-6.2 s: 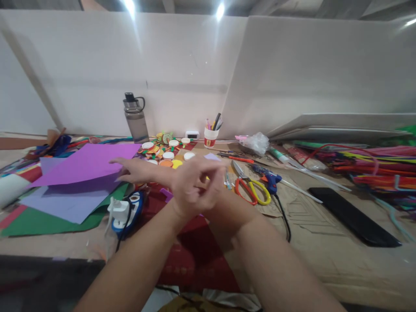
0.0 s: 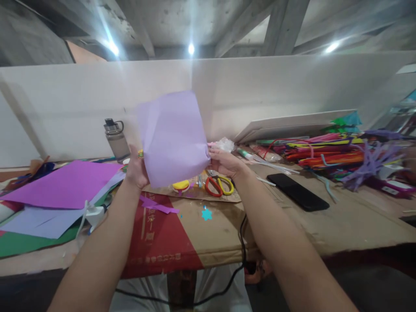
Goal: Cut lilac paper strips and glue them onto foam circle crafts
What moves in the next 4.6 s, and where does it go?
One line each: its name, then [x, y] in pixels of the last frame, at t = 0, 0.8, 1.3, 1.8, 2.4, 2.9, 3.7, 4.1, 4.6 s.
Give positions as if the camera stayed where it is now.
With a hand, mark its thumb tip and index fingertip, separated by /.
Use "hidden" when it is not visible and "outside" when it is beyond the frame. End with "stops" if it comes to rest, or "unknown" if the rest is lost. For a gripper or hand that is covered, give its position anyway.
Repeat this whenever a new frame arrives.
lilac paper sheet: [173, 139] [159, 121] [170, 138] [180, 151] [186, 157] [187, 157] [185, 162] [181, 160] [177, 162]
left hand: [144, 145]/[159, 151] [155, 146]/[149, 140] [159, 156]/[157, 152] [162, 160]/[164, 159] [161, 157]/[167, 154] [167, 157]/[168, 157] [169, 163]/[165, 161] [168, 162]/[164, 161] [180, 167]/[180, 165]
right hand: [205, 153]/[205, 154] [205, 144]/[202, 149] [201, 155]/[196, 140] [198, 157]/[197, 158] [204, 156]/[205, 156] [203, 156]/[204, 157] [203, 161]/[205, 159] [199, 165]/[205, 161] [196, 163]/[201, 161]

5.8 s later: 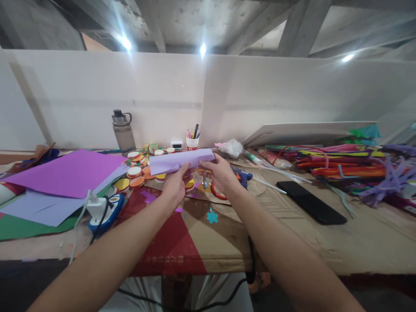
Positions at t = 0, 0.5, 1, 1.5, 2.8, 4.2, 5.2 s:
left hand: [190, 163]/[185, 162] [182, 160]/[182, 159] [183, 160]/[179, 156] [176, 157]/[182, 155] [182, 159]/[182, 159] [189, 163]/[188, 164] [190, 163]/[187, 163]
right hand: [200, 162]/[203, 156] [201, 161]/[204, 158] [204, 155]/[211, 152] [203, 157]/[207, 158] [206, 159]/[215, 151] [200, 161]/[210, 153] [199, 163]/[204, 157]

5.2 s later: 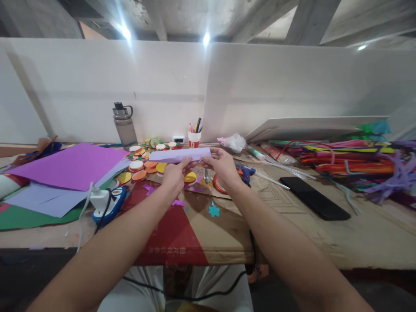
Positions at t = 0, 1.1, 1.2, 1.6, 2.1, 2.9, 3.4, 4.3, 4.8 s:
lilac paper sheet: [181, 155] [189, 149] [189, 149] [192, 147] [201, 152] [199, 153] [190, 152] [184, 153] [181, 153]
left hand: [192, 157]/[189, 157] [177, 151]/[176, 152] [174, 150]/[175, 151] [173, 147]/[175, 150] [182, 151]/[184, 152] [185, 151]/[187, 153] [184, 153]/[182, 155] [188, 154]/[185, 156] [184, 154]/[184, 155]
right hand: [201, 157]/[206, 150] [211, 151]/[215, 146] [213, 150]/[216, 145] [216, 146]/[220, 142] [202, 155]/[206, 154] [202, 156]/[208, 153] [207, 153]/[210, 151] [208, 154]/[209, 152] [209, 148]/[208, 150]

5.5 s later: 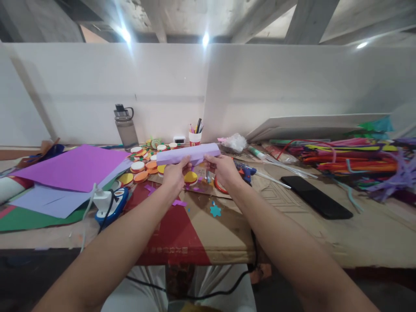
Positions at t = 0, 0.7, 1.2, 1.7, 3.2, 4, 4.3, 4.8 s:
lilac paper sheet: [188, 153] [187, 154] [195, 154] [205, 146] [180, 149] [176, 152] [172, 150] [172, 151]
left hand: [192, 155]/[186, 158] [190, 154]/[187, 157] [188, 153]/[184, 155] [166, 144]/[167, 149] [166, 146]/[167, 147] [158, 145]/[162, 145] [178, 151]/[178, 150] [171, 153]/[167, 150]
right hand: [203, 156]/[207, 157] [202, 152]/[203, 155] [204, 153]/[209, 156] [217, 146]/[219, 149] [199, 159]/[199, 163] [196, 161]/[196, 165] [195, 162]/[195, 167] [214, 162]/[217, 163]

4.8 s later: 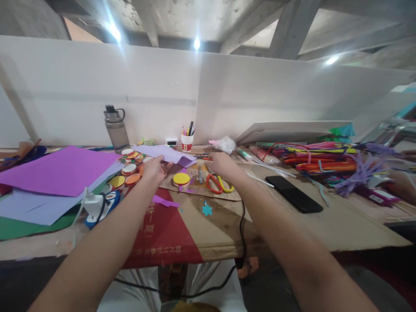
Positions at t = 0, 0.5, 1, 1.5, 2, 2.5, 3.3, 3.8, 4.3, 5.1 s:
lilac paper sheet: [165, 154] [162, 156] [164, 144] [155, 141] [162, 142] stops
red and yellow scissors: [217, 181] [213, 169] [207, 171] [205, 173] [203, 176] stops
left hand: [165, 156]/[160, 154] [165, 155]/[160, 151] [168, 150]/[161, 142] [163, 147]/[150, 131] [172, 152]/[161, 134] [173, 153]/[165, 136] [173, 152]/[165, 135] [173, 152]/[164, 134] [172, 151]/[165, 136] [171, 150]/[168, 144]
right hand: [206, 165]/[209, 166] [208, 171]/[214, 167] [198, 174]/[194, 160] [196, 178]/[194, 176] [194, 181]/[198, 182] [193, 182]/[196, 183] [192, 181]/[198, 185] [192, 181]/[196, 185] [193, 181]/[198, 186] [191, 178]/[193, 181]

